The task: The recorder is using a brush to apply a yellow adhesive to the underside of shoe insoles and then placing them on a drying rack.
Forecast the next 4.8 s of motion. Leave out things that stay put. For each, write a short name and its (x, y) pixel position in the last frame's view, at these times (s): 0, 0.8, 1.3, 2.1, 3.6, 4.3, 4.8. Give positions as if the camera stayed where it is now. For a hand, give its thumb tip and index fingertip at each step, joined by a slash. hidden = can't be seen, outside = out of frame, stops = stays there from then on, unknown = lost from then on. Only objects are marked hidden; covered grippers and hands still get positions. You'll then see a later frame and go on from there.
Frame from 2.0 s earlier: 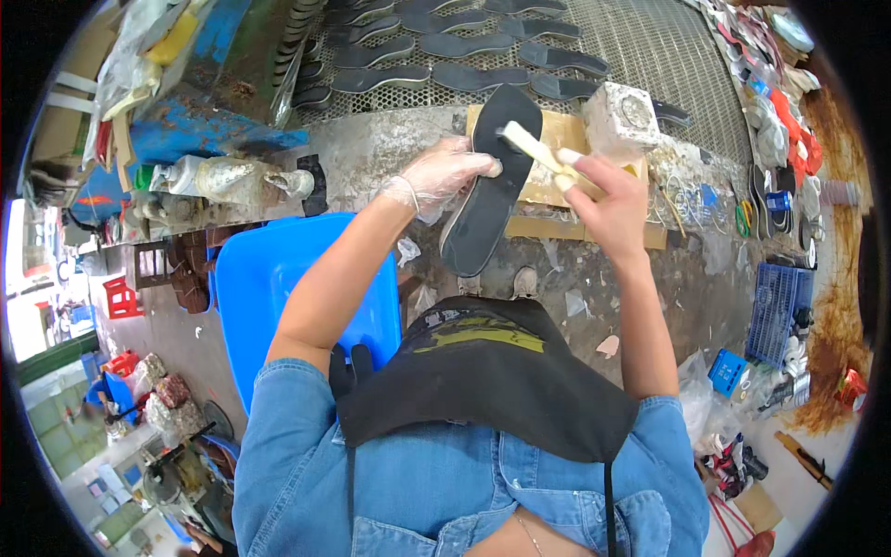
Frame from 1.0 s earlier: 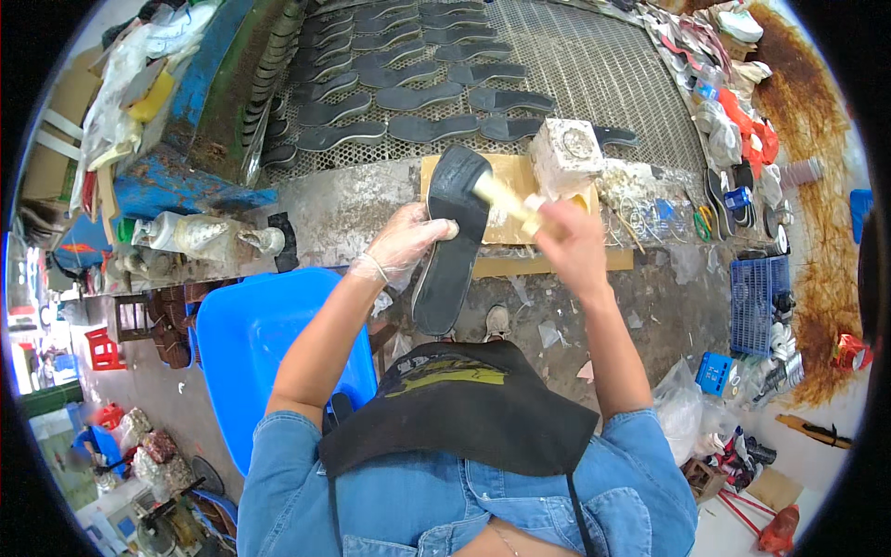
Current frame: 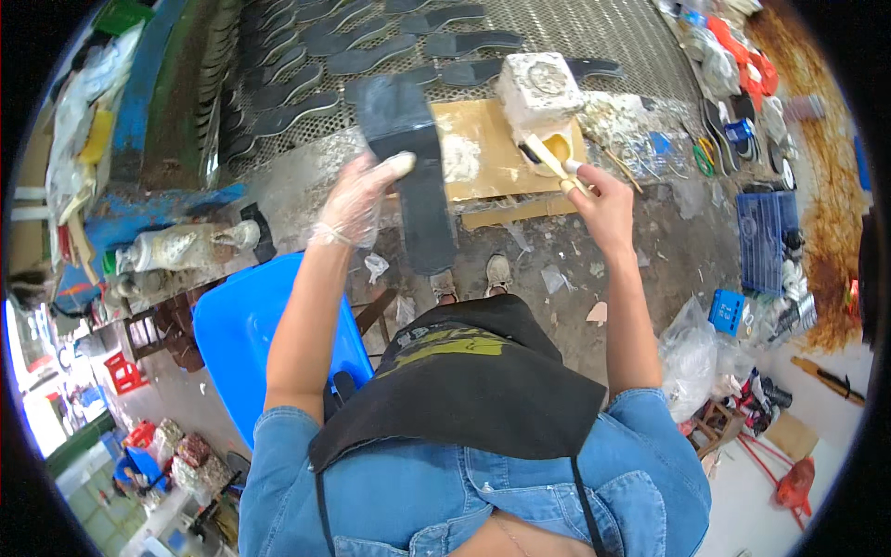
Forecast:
wooden-handled glue brush: (554, 166) (506, 153) (545, 145) (437, 93) (564, 186) (599, 198) (632, 131)
black shoe insole: (415, 174) (417, 139) (357, 92) (433, 184) (422, 179) (474, 161) (522, 108)
left hand: (410, 158)/(416, 148) (404, 120)/(413, 111) (337, 90)/(340, 72) (419, 203)/(397, 141) (373, 135)/(367, 125) (462, 77)/(461, 73) (522, 18)/(526, 28)
right hand: (574, 188)/(578, 169) (539, 178)/(533, 145) (546, 188)/(548, 163) (449, 147)/(448, 89) (576, 203)/(578, 184) (629, 204)/(612, 174) (667, 167)/(655, 138)

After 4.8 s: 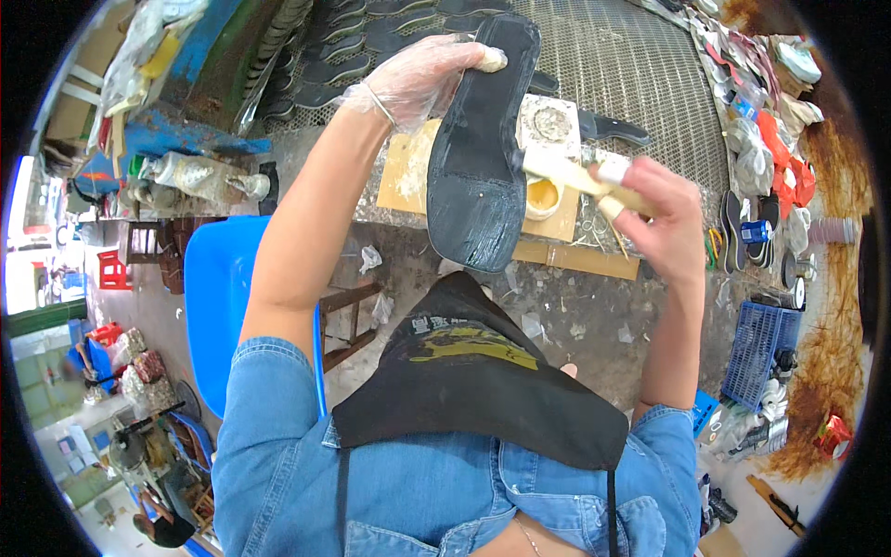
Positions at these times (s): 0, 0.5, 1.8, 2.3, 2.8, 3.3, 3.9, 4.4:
wooden-handled glue brush: (585, 182) (668, 188) (624, 201) (371, 196) (340, 201) (374, 214) (559, 223) (532, 238)
black shoe insole: (483, 139) (581, 44) (603, 100) stops
black insole with green and white underside: hidden hidden hidden (254, 381) (242, 327) (331, 225) (371, 225) (365, 217)
left hand: (492, 55)/(503, 66) (615, 24)/(608, 14) (399, 22)/(477, 37) (266, 358)/(256, 358) (229, 341)/(232, 326) (267, 221)/(323, 225) (351, 193)/(368, 193) (348, 195)/(363, 186)
right hand: (613, 226)/(609, 195) (669, 212)/(672, 199) (623, 216)/(616, 200) (384, 209)/(381, 203) (342, 230)/(341, 214) (355, 246)/(363, 193) (560, 243)/(568, 232) (547, 252)/(552, 242)

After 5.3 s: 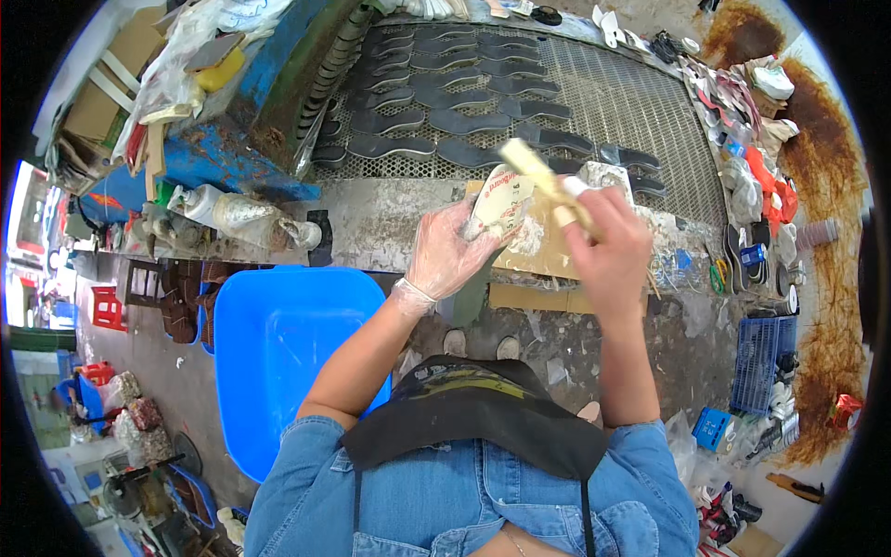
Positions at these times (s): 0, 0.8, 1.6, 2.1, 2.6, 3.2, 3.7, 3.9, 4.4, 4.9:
wooden-handled glue brush: (548, 182) (558, 179) (543, 231) (545, 277) (527, 262) (536, 260) (614, 275) (605, 267) (594, 284) (527, 235)
black insole with green and white underside: (487, 234) (468, 244) (469, 227) (459, 220) (457, 229) (458, 232) (430, 215) (444, 223) (463, 212) (459, 210)
left hand: (495, 236)/(490, 213) (459, 218)/(472, 195) (462, 176)/(478, 173) (449, 164)/(467, 151) (449, 166)/(479, 171) (464, 172)/(490, 169) (416, 166)/(439, 160) (437, 176)/(457, 171) (456, 158)/(480, 159) (452, 146)/(474, 150)
right hand: (565, 218)/(572, 197) (570, 213)/(571, 184) (561, 264)/(561, 235) (564, 293)/(558, 269) (547, 281)/(550, 256) (545, 282)/(541, 255) (619, 289)/(627, 276) (612, 284)/(621, 271) (607, 291)/(604, 282) (544, 261)/(541, 233)

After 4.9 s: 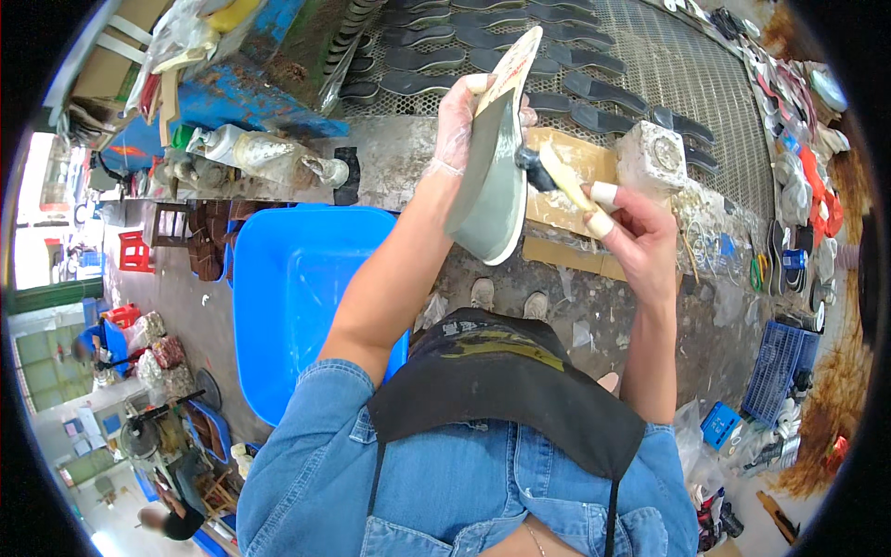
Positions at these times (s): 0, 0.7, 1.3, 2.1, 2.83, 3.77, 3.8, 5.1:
wooden-handled glue brush: (572, 188) (604, 188) (679, 114) (654, 177) (602, 127) (601, 181) (596, 202) (632, 216)
black insole with green and white underside: (496, 150) (510, 102) (545, 173) (553, 146) (513, 178) (523, 158) (520, 153) (552, 148)
left hand: (491, 77)/(517, 84) (447, 88)/(462, 69) (548, 161)/(545, 129) (519, 140)/(532, 138) (503, 181)/(521, 138) (509, 128)/(541, 112) (510, 124)/(540, 109) (560, 100)/(570, 106)
right hand: (589, 221)/(589, 188) (597, 211)/(616, 186) (647, 152)/(662, 124) (630, 190)/(628, 180) (618, 162)/(624, 129) (632, 196)/(636, 164) (628, 217)/(630, 184) (637, 260)/(645, 227)

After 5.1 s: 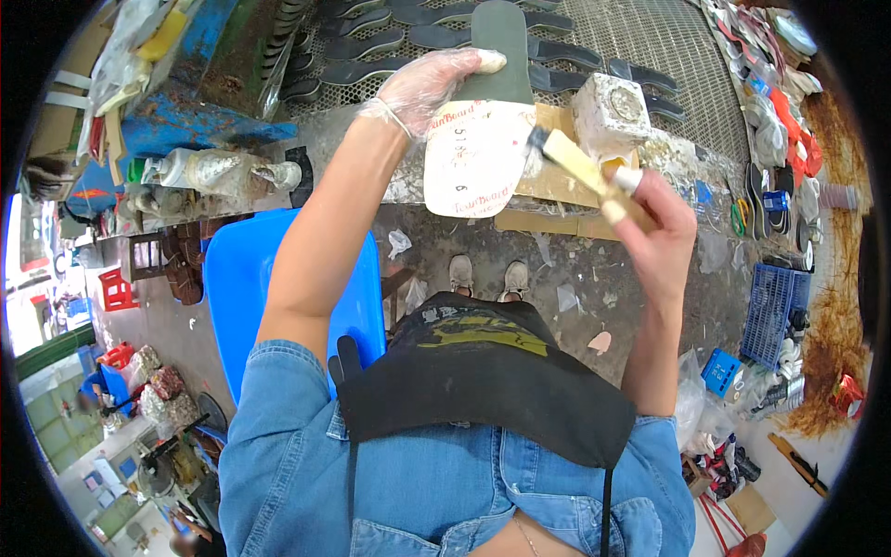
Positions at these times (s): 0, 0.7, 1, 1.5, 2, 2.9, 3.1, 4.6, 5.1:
wooden-handled glue brush: (588, 174) (564, 134) (562, 129) (542, 206) (534, 222) (548, 96) (537, 115) (603, 133) (640, 183)
black insole with green and white underside: (490, 114) (474, 108) (466, 111) (449, 112) (449, 107) (501, 172) (489, 171) (504, 188) (499, 169)
left hand: (491, 62)/(505, 66) (459, 94)/(474, 57) (449, 109)/(461, 59) (434, 72)/(460, 58) (438, 61)/(455, 62) (437, 184)/(452, 149) (464, 153)/(472, 144) (510, 184)/(514, 168) (502, 163)/(503, 147)
right hand: (600, 221)/(604, 184) (597, 181)/(601, 142) (590, 176)/(595, 135) (574, 229)/(567, 193) (557, 248)/(554, 217) (534, 140)/(530, 130) (523, 144)/(526, 124) (605, 168)/(610, 145) (643, 204)/(649, 190)

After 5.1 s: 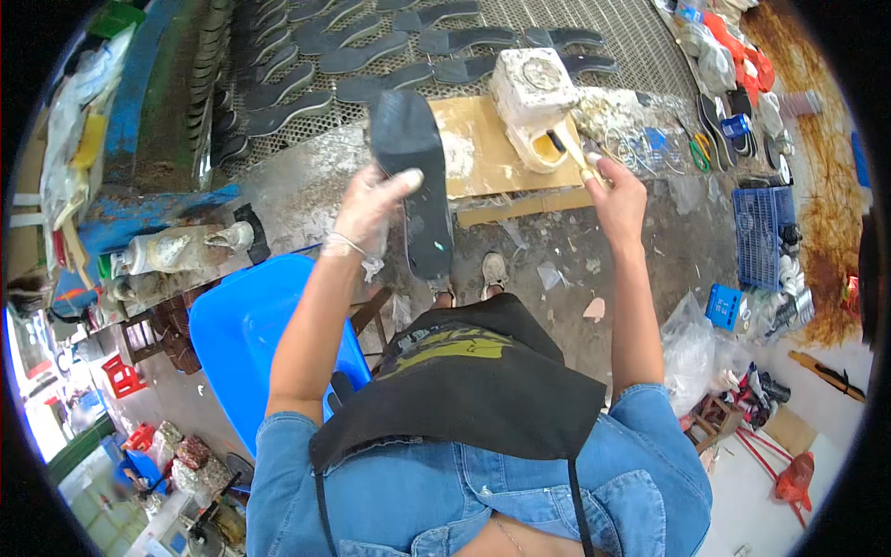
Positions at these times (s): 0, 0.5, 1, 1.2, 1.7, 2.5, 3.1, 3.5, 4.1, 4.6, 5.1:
wooden-handled glue brush: (576, 153) (573, 185) (517, 115) (503, 155) (547, 173) (461, 74) (460, 82) (458, 99) (521, 160) (574, 109) (664, 92)
black insole with green and white underside: (418, 184) (428, 150) (422, 140) (404, 131) (382, 113) (355, 131) (381, 179) (387, 173) (407, 168) (464, 116) outside
left hand: (417, 179)/(418, 160) (420, 141)/(419, 126) (418, 133)/(419, 111) (396, 120)/(394, 102) (366, 106)/(367, 85) (316, 151)/(334, 130) (383, 165)/(366, 130) (374, 154)/(361, 115) (372, 100)/(380, 96) (435, 38)/(431, 55) outside
right hand: (584, 174)/(589, 157) (582, 199)/(586, 181) (542, 142)/(543, 116) (532, 182)/(528, 151) (551, 206)/(553, 176) (432, 126)/(449, 88) (484, 103)/(482, 80) (488, 127)/(491, 100) (560, 185)/(553, 158) (624, 149)/(609, 125) (667, 114)/(661, 104)

